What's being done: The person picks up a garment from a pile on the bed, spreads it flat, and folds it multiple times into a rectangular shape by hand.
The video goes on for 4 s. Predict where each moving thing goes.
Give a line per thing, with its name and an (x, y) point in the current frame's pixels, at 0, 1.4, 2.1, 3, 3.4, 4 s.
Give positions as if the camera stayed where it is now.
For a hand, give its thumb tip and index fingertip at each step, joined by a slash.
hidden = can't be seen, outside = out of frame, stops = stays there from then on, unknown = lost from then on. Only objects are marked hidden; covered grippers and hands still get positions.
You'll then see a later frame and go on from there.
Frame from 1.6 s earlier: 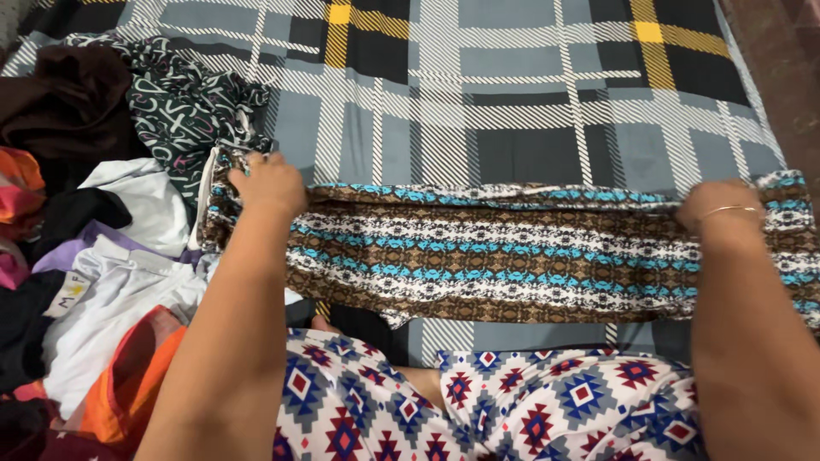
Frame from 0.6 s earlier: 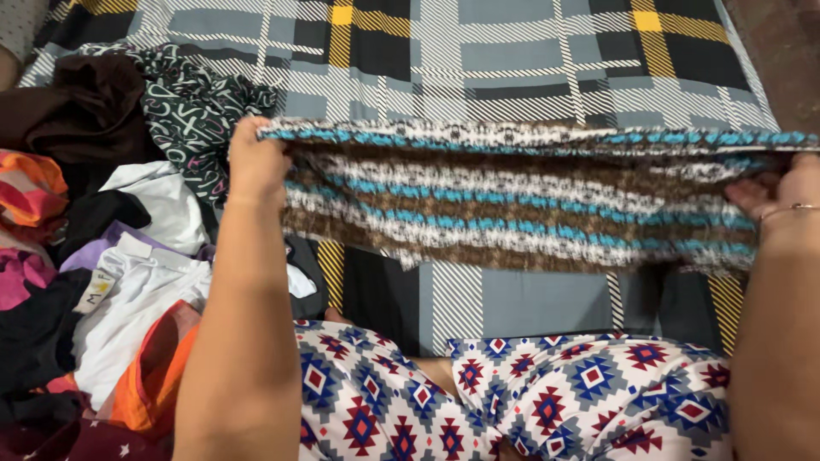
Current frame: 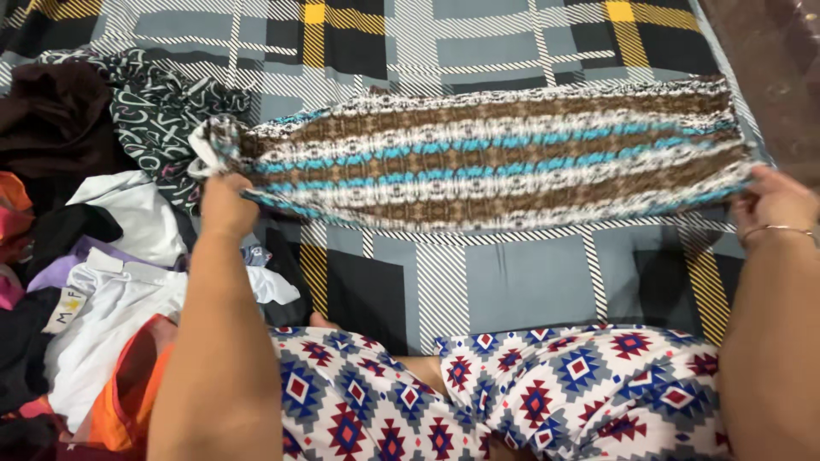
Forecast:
brown, white and turquoise striped pants: (480, 160) (474, 196) (452, 197) (461, 198) (472, 195) (475, 191)
left hand: (245, 199)/(248, 184) (507, 261)/(497, 248) (264, 134)/(216, 144) (242, 183)/(242, 171) (385, 265)/(383, 262) (373, 258)/(373, 252)
right hand: (755, 180)/(754, 162) (597, 190)/(603, 188) (580, 186)/(580, 172) (434, 278)/(431, 275) (418, 274)/(421, 270) (433, 266)/(429, 260)

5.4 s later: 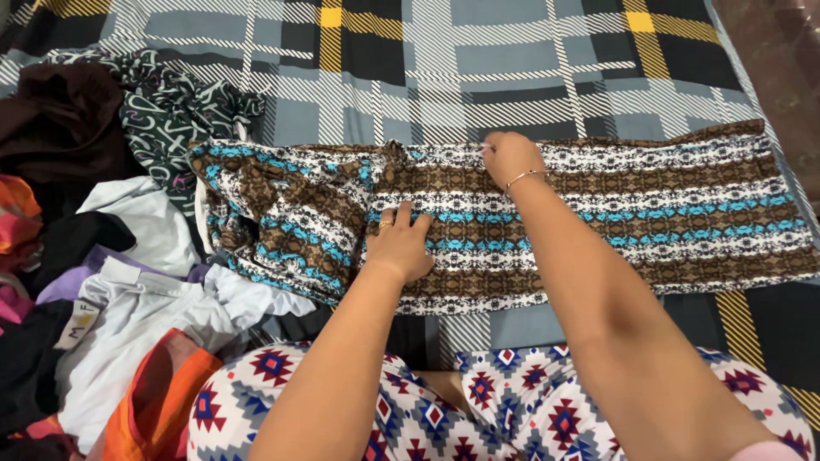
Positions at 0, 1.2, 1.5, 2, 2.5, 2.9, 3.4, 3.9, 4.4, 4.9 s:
brown, white and turquoise striped pants: (493, 224) (486, 228) (487, 224) (490, 231) (495, 229) (482, 233) (480, 229) (471, 231) (481, 232) (480, 230)
left hand: (429, 263)/(427, 219) (325, 188)/(326, 186) (335, 191)/(333, 187) (378, 210)/(368, 175) (441, 248)/(431, 216) (438, 265)/(419, 208) (437, 257)/(415, 203) stops
right hand: (489, 149)/(491, 143) (356, 279)/(353, 244) (363, 237)/(364, 215) (346, 301)/(338, 262) (558, 231)/(566, 189) (536, 245)/(534, 204) (691, 194)/(718, 174) (752, 211)/(773, 201) (666, 148)/(668, 136) (658, 141)/(659, 129)

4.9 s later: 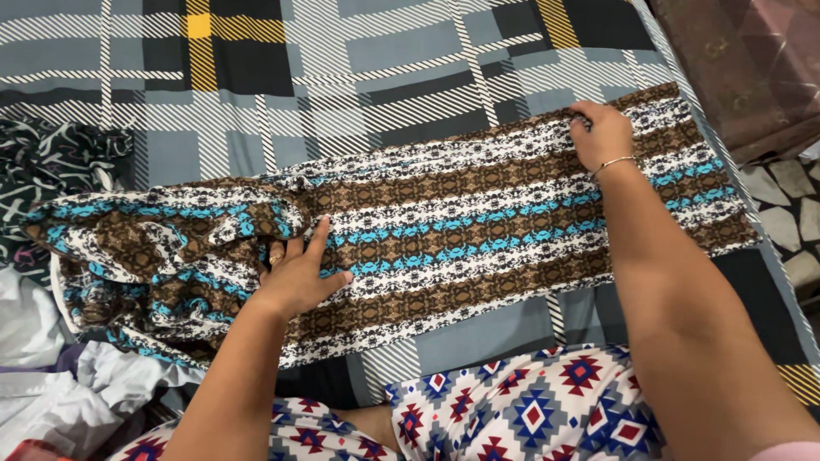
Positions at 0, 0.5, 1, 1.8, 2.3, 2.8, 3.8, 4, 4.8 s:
left hand: (351, 280)/(325, 220) (349, 279)/(323, 220) (348, 278)/(321, 219) (343, 343)/(323, 236) (344, 347)/(324, 240) (347, 351)/(325, 241) (400, 312)/(402, 311) (404, 314)/(403, 313) (406, 347)/(400, 332)
right hand: (575, 119)/(575, 106) (617, 122)/(619, 116) (602, 128)/(638, 96) (358, 305)/(349, 250) (395, 258)/(406, 199) (386, 343)/(363, 272) (472, 282)/(470, 278) (467, 288)/(464, 282) (476, 290)/(472, 279)

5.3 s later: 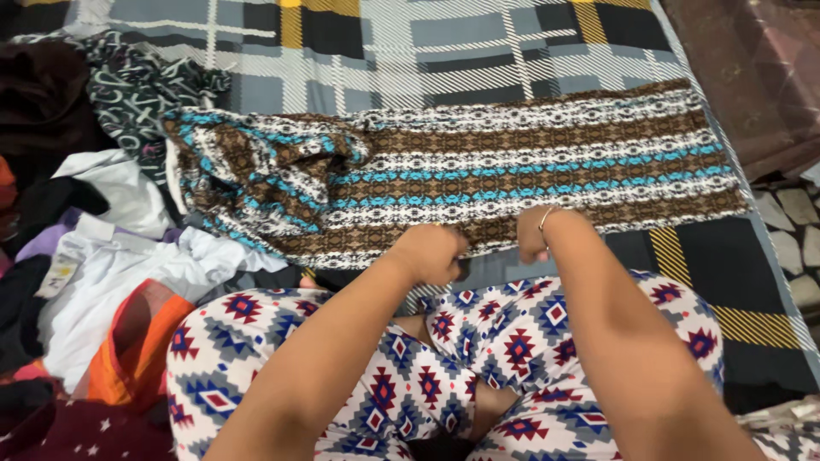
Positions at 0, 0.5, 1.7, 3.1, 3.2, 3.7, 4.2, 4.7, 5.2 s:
brown, white and turquoise striped pants: (451, 182) (454, 182) (460, 186) (439, 182) (436, 181) (432, 181) (446, 178) (434, 183) (446, 190)
left hand: (451, 272)/(452, 258) (304, 163)/(250, 129) (241, 147)/(252, 149) (415, 229)/(418, 215) (410, 228)/(413, 220) (410, 224)/(406, 219) (408, 216)/(408, 205) (397, 244)/(403, 242) (359, 156)/(378, 139)
right hand: (532, 260)/(538, 255) (453, 237)/(468, 236) (446, 231)/(458, 227) (647, 190)/(707, 177) (665, 187)/(711, 180) (700, 166)/(701, 171) outside (721, 188)/(734, 184) (655, 138)/(656, 115)

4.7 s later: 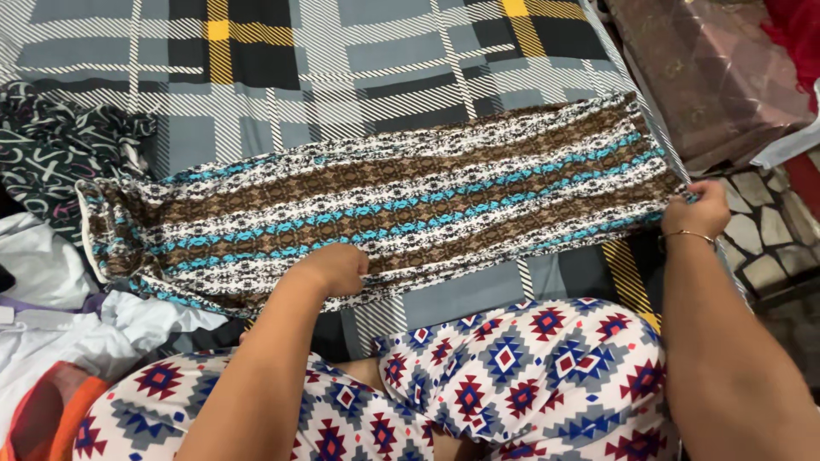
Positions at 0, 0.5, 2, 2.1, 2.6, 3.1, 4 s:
brown, white and turquoise striped pants: (391, 211) (402, 220) (392, 225) (391, 227) (398, 227) (396, 226) (385, 222)
left hand: (353, 284)/(359, 280) (303, 193)/(322, 173) (275, 172)/(281, 169) (276, 166)/(278, 162) (283, 153)/(283, 146) (284, 156)/(280, 145) (391, 202)/(376, 166)
right hand: (681, 196)/(693, 192) (612, 152)/(610, 129) (664, 145)/(662, 143) (671, 141)/(668, 137) (682, 121)/(695, 110) (628, 126)/(649, 109) (677, 189)/(691, 195)

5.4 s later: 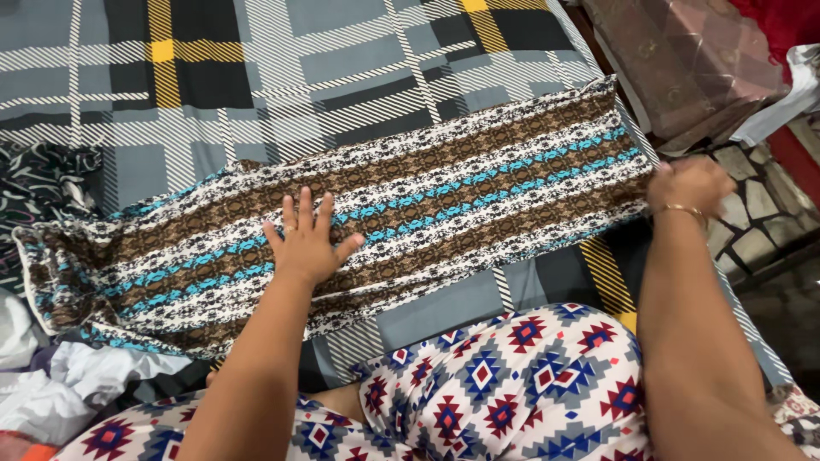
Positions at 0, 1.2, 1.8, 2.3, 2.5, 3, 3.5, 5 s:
brown, white and turquoise striped pants: (359, 230) (388, 228) (388, 238) (381, 243) (386, 247) (380, 246) (361, 247) (362, 242)
left hand: (362, 237)/(330, 196) (269, 313)/(271, 306) (304, 275)/(297, 266) (219, 229)/(247, 236) (184, 231)/(226, 227) (149, 235)/(186, 228) (146, 231)/(180, 222) (120, 231)/(157, 219)
right hand: (657, 166)/(678, 167) (331, 312)/(333, 241) (356, 242)/(370, 205) (314, 286)/(318, 242) (325, 268)/(341, 226) (323, 252)/(346, 208) (281, 336)/(269, 281) (227, 351)/(200, 303)

